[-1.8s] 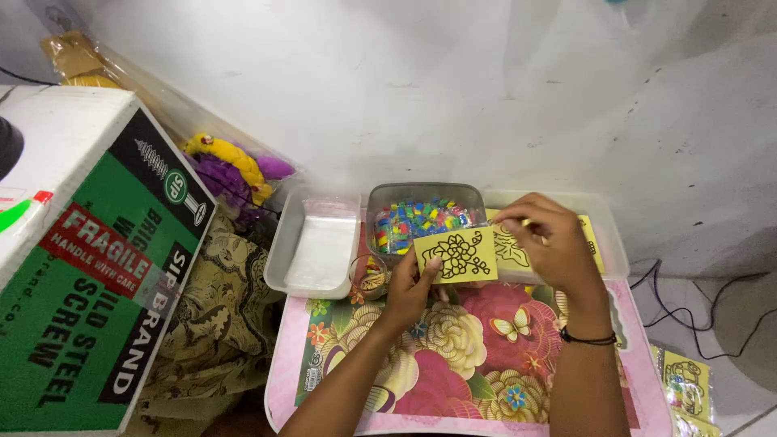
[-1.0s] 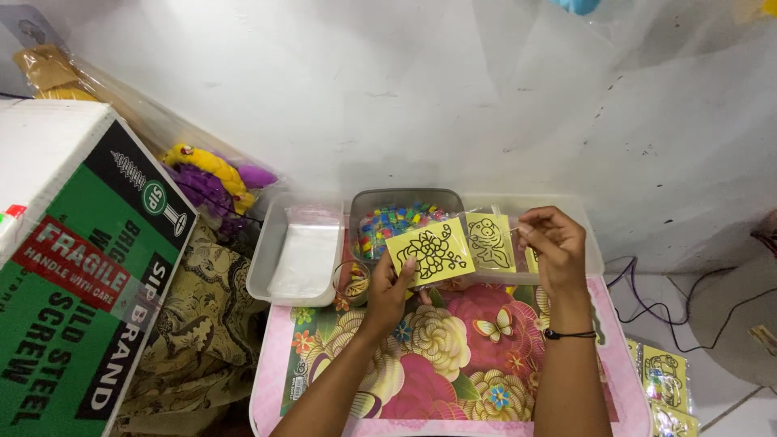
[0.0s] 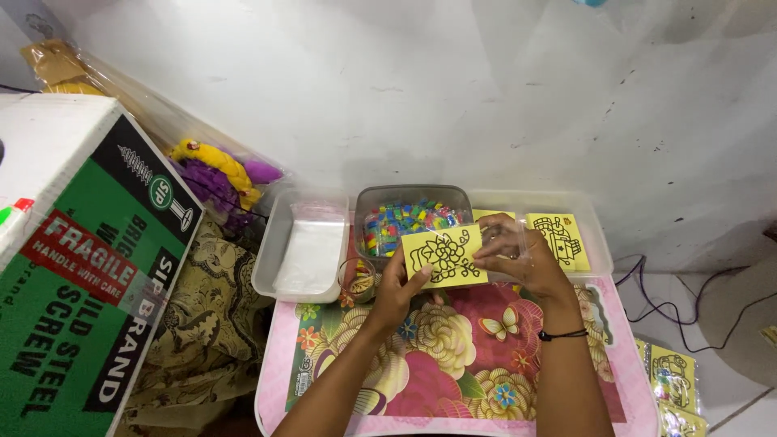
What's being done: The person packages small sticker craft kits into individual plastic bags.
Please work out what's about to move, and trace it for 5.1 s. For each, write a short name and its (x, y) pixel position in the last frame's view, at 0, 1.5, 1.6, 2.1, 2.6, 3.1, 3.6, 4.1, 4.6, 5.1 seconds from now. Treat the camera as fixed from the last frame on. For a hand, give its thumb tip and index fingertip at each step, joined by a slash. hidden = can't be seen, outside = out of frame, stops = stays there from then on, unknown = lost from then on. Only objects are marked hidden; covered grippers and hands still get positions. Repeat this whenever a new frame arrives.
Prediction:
clear plastic bag: (505, 249) (499, 251) (499, 251) (500, 252) (501, 252) (502, 251) (503, 251) (502, 251) (495, 254) (484, 260)
right hand: (477, 269)/(478, 257) (471, 262)/(475, 262) (472, 261)/(475, 258) (475, 262)/(478, 258) (473, 262)/(476, 256) (480, 261)/(479, 254) (481, 262)/(479, 254) (479, 263)/(477, 255) (480, 255)/(474, 265) (472, 262)/(463, 270)

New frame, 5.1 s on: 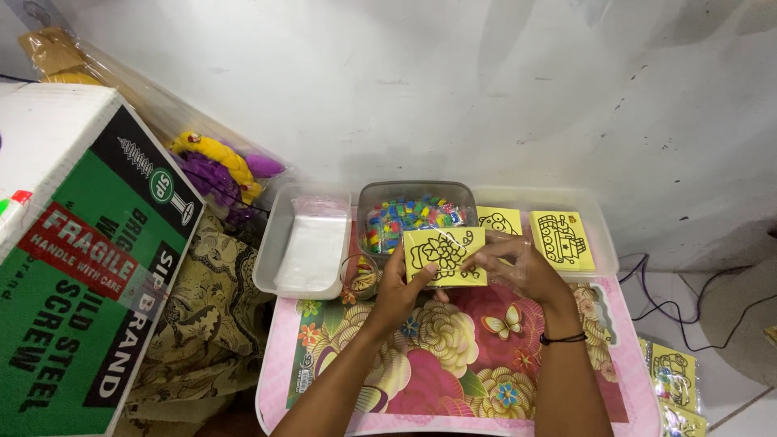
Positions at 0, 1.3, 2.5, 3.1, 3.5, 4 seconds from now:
yellow card with grape drawing: (444, 256) (432, 238) stops
clear plastic bag: (489, 257) (466, 223) (468, 225) stops
left hand: (433, 265)/(432, 243) (425, 252)/(416, 236) stops
right hand: (477, 259)/(467, 267) (441, 261)/(435, 242) (441, 256)/(441, 245) (438, 257)/(439, 244) (454, 261)/(452, 242) (519, 217)/(528, 211)

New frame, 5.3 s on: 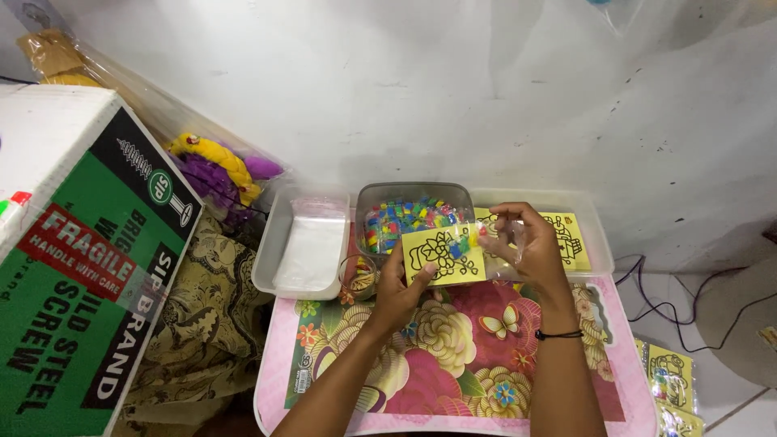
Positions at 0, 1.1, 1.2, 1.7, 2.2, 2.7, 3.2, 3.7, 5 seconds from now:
yellow card with grape drawing: (443, 255) (456, 266) (455, 265) (456, 267) (455, 266) (455, 265) (432, 239) (475, 237) (445, 275)
clear plastic bag: (478, 249) (489, 264) (488, 264) (489, 267) (486, 266) (482, 262) (445, 228) (480, 223) (444, 264)
strip of colored sand packets: (467, 240) (461, 244) (460, 244) (451, 248) (445, 247) (439, 244) (396, 231) (447, 243) (425, 291)
left hand: (433, 264)/(429, 240) (447, 276)/(453, 251) (447, 277)/(453, 253) (447, 278)/(452, 261) (446, 278)/(451, 261) (445, 276)/(450, 256) (422, 261)/(414, 234) (429, 270)/(416, 229) (419, 259)/(407, 231)
right hand: (480, 243)/(490, 213) (477, 249)/(472, 246) (480, 250)/(476, 247) (472, 257)/(473, 253) (468, 254)/(471, 256) (478, 239)/(482, 245) (517, 229)/(484, 239) (508, 221)/(504, 220) (462, 254)/(466, 230)

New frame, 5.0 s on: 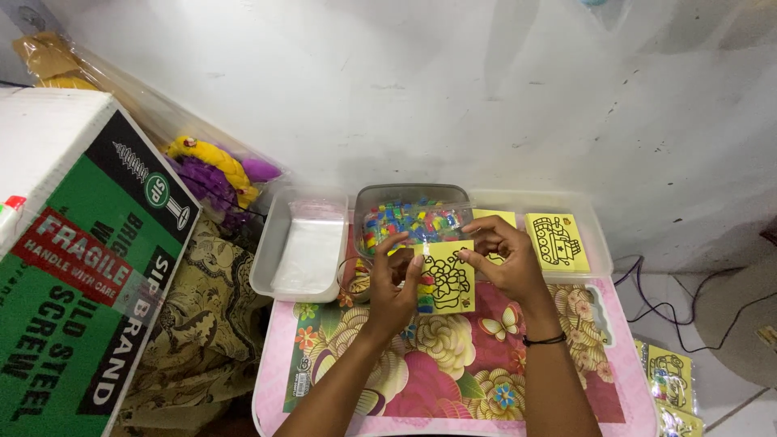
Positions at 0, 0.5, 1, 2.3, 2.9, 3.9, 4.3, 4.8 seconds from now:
clear plastic bag: (443, 266) (450, 264) (452, 271) (453, 277) (450, 278) (450, 281) (449, 269) (450, 264)
left hand: (419, 260)/(406, 233) (419, 260)/(418, 244) (418, 258)/(420, 262) (429, 264)/(420, 278) (425, 261)/(415, 276) (424, 262)/(415, 276) (423, 261)/(425, 270) (423, 258)/(425, 267)
right hand: (461, 256)/(465, 232) (472, 248)/(473, 234) (478, 245)/(474, 238) (482, 248)/(479, 249) (478, 251)/(475, 249) (477, 259)/(475, 251) (476, 249)/(481, 253) (473, 258)/(481, 257)

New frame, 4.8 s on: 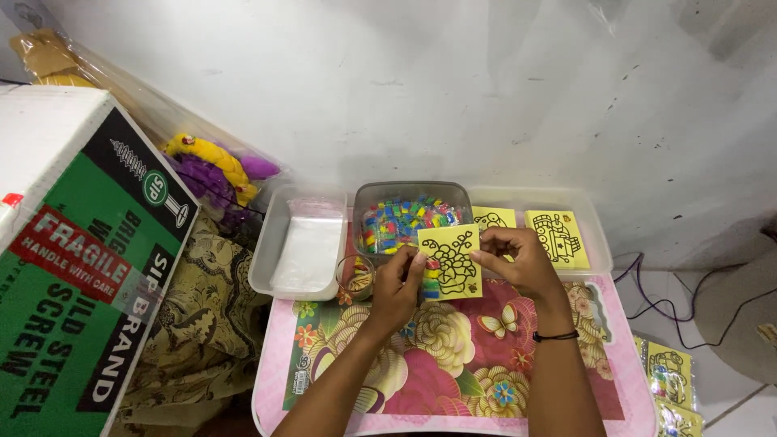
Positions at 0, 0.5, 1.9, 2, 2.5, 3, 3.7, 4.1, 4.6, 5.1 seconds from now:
yellow card with grape drawing: (449, 262) (452, 256) (435, 262) (434, 262) (432, 264) (428, 263) (440, 261) (450, 260) (478, 243) (489, 239)
clear plastic bag: (449, 261) (452, 255) (435, 261) (434, 261) (432, 263) (428, 262) (440, 260) (450, 258) (478, 243) (489, 239)
strip of colored sand packets: (431, 279) (433, 273) (414, 279) (414, 279) (413, 278) (411, 279) (419, 278) (433, 279) (458, 263) (470, 260)
left hand: (422, 256)/(424, 264) (425, 258)/(425, 265) (436, 268)/(418, 261) (437, 269)/(418, 263) (443, 268)/(417, 262) (439, 264)/(418, 255) (433, 264)/(422, 263) (422, 260)/(421, 269) (442, 284)/(435, 289) (455, 292)/(450, 291)
right hand: (472, 256)/(480, 254) (473, 248)/(483, 252) (457, 254)/(465, 262) (458, 255)/(464, 263) (456, 259)/(452, 259) (445, 285)/(436, 250) (464, 252)/(471, 261) (471, 247)/(487, 258) (500, 226)/(508, 242) (513, 221)/(521, 238)

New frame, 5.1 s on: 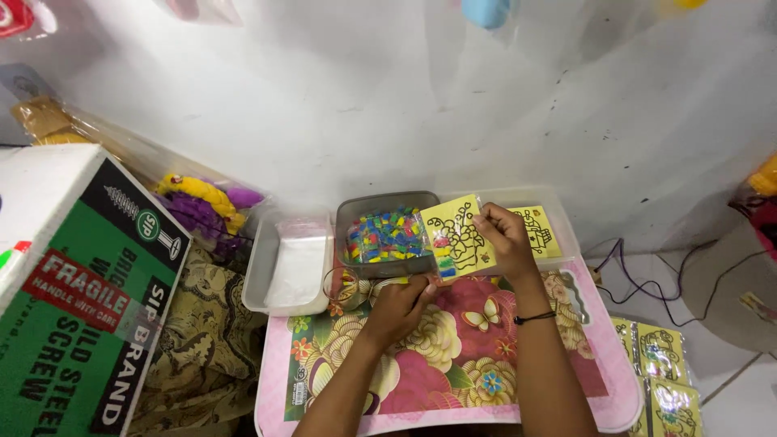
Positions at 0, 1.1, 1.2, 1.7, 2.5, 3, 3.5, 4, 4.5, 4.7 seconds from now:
yellow card with grape drawing: (458, 237) outside outside outside (683, 428) (638, 415) (627, 411) stops
clear plastic bag: (458, 237) outside outside outside (683, 428) (638, 415) (627, 411) stops
strip of colored sand packets: (443, 257) outside outside outside hidden hidden hidden hidden hidden hidden
left hand: (432, 288)/(429, 289) (459, 294)/(456, 316) (458, 295)/(454, 316) (432, 293)/(432, 313) (419, 295)/(419, 315) stops
right hand: (476, 218)/(485, 233) outside outside outside (723, 431)/outside (652, 407)/(662, 413) (608, 410)/(633, 379) (606, 407)/(631, 380) (660, 425)/(666, 397) (658, 424)/(663, 397)

